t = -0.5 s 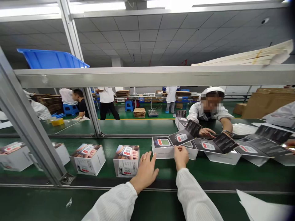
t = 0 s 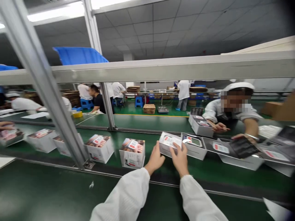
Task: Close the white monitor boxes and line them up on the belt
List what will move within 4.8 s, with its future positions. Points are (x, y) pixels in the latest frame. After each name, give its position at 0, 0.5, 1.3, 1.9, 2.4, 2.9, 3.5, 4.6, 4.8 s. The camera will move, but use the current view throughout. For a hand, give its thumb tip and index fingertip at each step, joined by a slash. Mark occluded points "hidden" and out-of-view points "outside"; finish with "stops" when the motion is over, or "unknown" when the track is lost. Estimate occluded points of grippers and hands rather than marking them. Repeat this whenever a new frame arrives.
white monitor box: (170, 145) (166, 161) (75, 155) stops
white monitor box: (194, 146) (194, 146) (187, 151) (185, 154) (169, 157) (152, 159) (111, 152) stops
white monitor box: (240, 160) (240, 160) (240, 160) (240, 160) (240, 160) (216, 157) (190, 154) (174, 156) (168, 157)
left hand: (162, 159)/(159, 140) (160, 164)/(172, 146) (169, 158)/(171, 138) (170, 169)/(172, 145) (158, 162)/(165, 139) (147, 162)/(155, 142) (153, 163)/(158, 144) (157, 164)/(165, 145) (156, 164)/(166, 143)
right hand: (172, 148)/(174, 144) (168, 149)/(166, 151) (196, 155)/(192, 146) (190, 150)/(186, 147) (206, 155)/(205, 156) unknown

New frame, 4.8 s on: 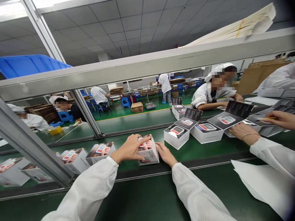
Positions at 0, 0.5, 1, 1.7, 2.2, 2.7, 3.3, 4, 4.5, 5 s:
white monitor box: (147, 150) (131, 156) (72, 167) stops
white monitor box: (177, 136) (170, 138) (162, 140) (158, 149) (136, 155) (94, 161) stops
white monitor box: (206, 132) (206, 132) (206, 132) (206, 132) (179, 137) (173, 139) (165, 142) (143, 155) (130, 153) (130, 153)
white monitor box: hidden (225, 137) (225, 137) (225, 137) (225, 137) (225, 137) (225, 137) (185, 138) (179, 137) (169, 137)
left hand: (144, 159)/(150, 138) (132, 161)/(139, 140) (139, 153)/(138, 135) (155, 157)/(162, 139) (137, 155)/(140, 136) (145, 151)/(146, 136) (162, 152)/(160, 134) (145, 157)/(148, 137) (154, 151)/(155, 136) (161, 144)/(159, 128)

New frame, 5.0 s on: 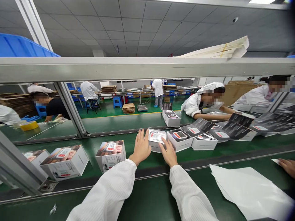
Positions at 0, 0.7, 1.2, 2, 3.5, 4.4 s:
white monitor box: (157, 141) (154, 154) (121, 162) (60, 167) stops
white monitor box: (179, 139) (179, 139) (163, 144) (154, 138) (137, 125) (137, 125)
white monitor box: (204, 142) (204, 142) (204, 142) (187, 142) (149, 150) (128, 157)
white monitor box: hidden hidden hidden (199, 142) (199, 142) (166, 140)
left hand: (149, 147)/(148, 131) (147, 158)/(152, 136) (123, 161)/(129, 141) (147, 145)/(147, 126) (142, 157)/(142, 140) (128, 160)/(134, 140)
right hand: (160, 144)/(162, 138) (156, 143)/(153, 143) (177, 140)/(174, 141) (171, 153)/(166, 149) (157, 152)/(156, 145) (180, 140)/(179, 143)

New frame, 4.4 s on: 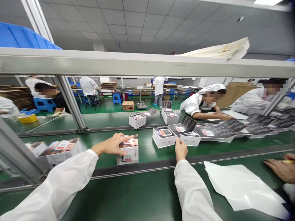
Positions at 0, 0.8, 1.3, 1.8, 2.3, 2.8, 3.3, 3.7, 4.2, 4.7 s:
white monitor box: (62, 153) (62, 153) (51, 155) (60, 149) (15, 150) stops
white monitor box: (128, 150) (107, 152) (107, 152) (107, 152) (107, 152) (107, 152) (72, 153) outside stops
white monitor box: (164, 137) (155, 139) (150, 142) (143, 145) (137, 152) (118, 148) (37, 143) stops
white monitor box: (189, 138) (189, 138) (189, 138) (189, 138) (189, 138) (150, 140) (145, 139) (138, 141) (136, 141) (111, 149)
white monitor box: hidden hidden hidden hidden hidden (180, 142) (180, 142) (180, 142) (180, 142) (166, 141)
left hand: (127, 154)/(134, 136) (152, 147)/(150, 132) (91, 125)/(89, 117) (74, 145)/(79, 128) (136, 159)/(142, 138) (121, 152)/(125, 132) (76, 144)/(51, 150) (121, 148)/(112, 133) (133, 156)/(135, 139) (113, 157)/(122, 136)
right hand: (178, 138)/(177, 140) (161, 141)/(161, 137) (157, 144)/(158, 140) (153, 145)/(152, 142) (152, 142)/(148, 141) (169, 142)/(167, 148) (162, 139)/(160, 142) (153, 144)/(151, 138) (149, 140)/(147, 138) (176, 129)/(181, 127)

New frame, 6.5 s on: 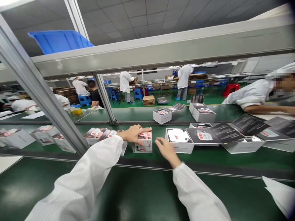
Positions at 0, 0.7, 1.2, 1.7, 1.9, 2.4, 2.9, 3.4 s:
white monitor box: (143, 141) (121, 140) stops
white monitor box: (179, 141) (168, 139) (165, 138) (143, 144) (140, 145) (90, 140) stops
white monitor box: hidden (197, 133) (197, 133) (181, 133) (178, 134) (174, 134) (172, 142) (151, 145)
white monitor box: hidden (235, 142) (235, 142) (235, 142) (235, 142) (235, 142) (235, 142) (187, 139)
left hand: (144, 144)/(150, 128) (152, 137)/(152, 119) (155, 151)/(158, 131) (142, 148)/(149, 130) (145, 144)/(147, 126) (163, 145)/(162, 129) (160, 148)/(166, 126) (144, 148)/(149, 130)
right hand: (157, 139)/(155, 139) (176, 139)/(176, 134) (172, 137)/(171, 133) (193, 132)/(191, 134) (190, 132)/(190, 130) (175, 136)/(175, 131) (176, 136)/(171, 137) (195, 136)/(192, 139)

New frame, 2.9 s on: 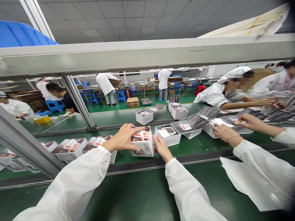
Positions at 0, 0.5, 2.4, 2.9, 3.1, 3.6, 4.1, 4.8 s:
white monitor box: (142, 142) (125, 147) (81, 150) stops
white monitor box: (168, 134) (161, 137) (117, 147) stops
white monitor box: (192, 131) (192, 131) (163, 131) (162, 137) (160, 137) (143, 143) (130, 147) (116, 147)
white monitor box: hidden hidden (188, 130) (188, 130) (188, 130) (188, 130) (171, 133) (172, 134)
left hand: (140, 149)/(145, 127) (126, 151)/(130, 133) (144, 145)/(148, 132) (152, 143)/(155, 127) (152, 149)/(153, 132) (144, 149)/(147, 127) (132, 152)/(136, 132) (158, 148)/(159, 128)
right hand: (155, 135)/(152, 137) (172, 133)/(171, 136) (176, 126)/(175, 127) (168, 140)/(167, 134) (167, 138)/(166, 133) (174, 132)/(173, 135) (182, 131)/(182, 128) (173, 132)/(171, 130)

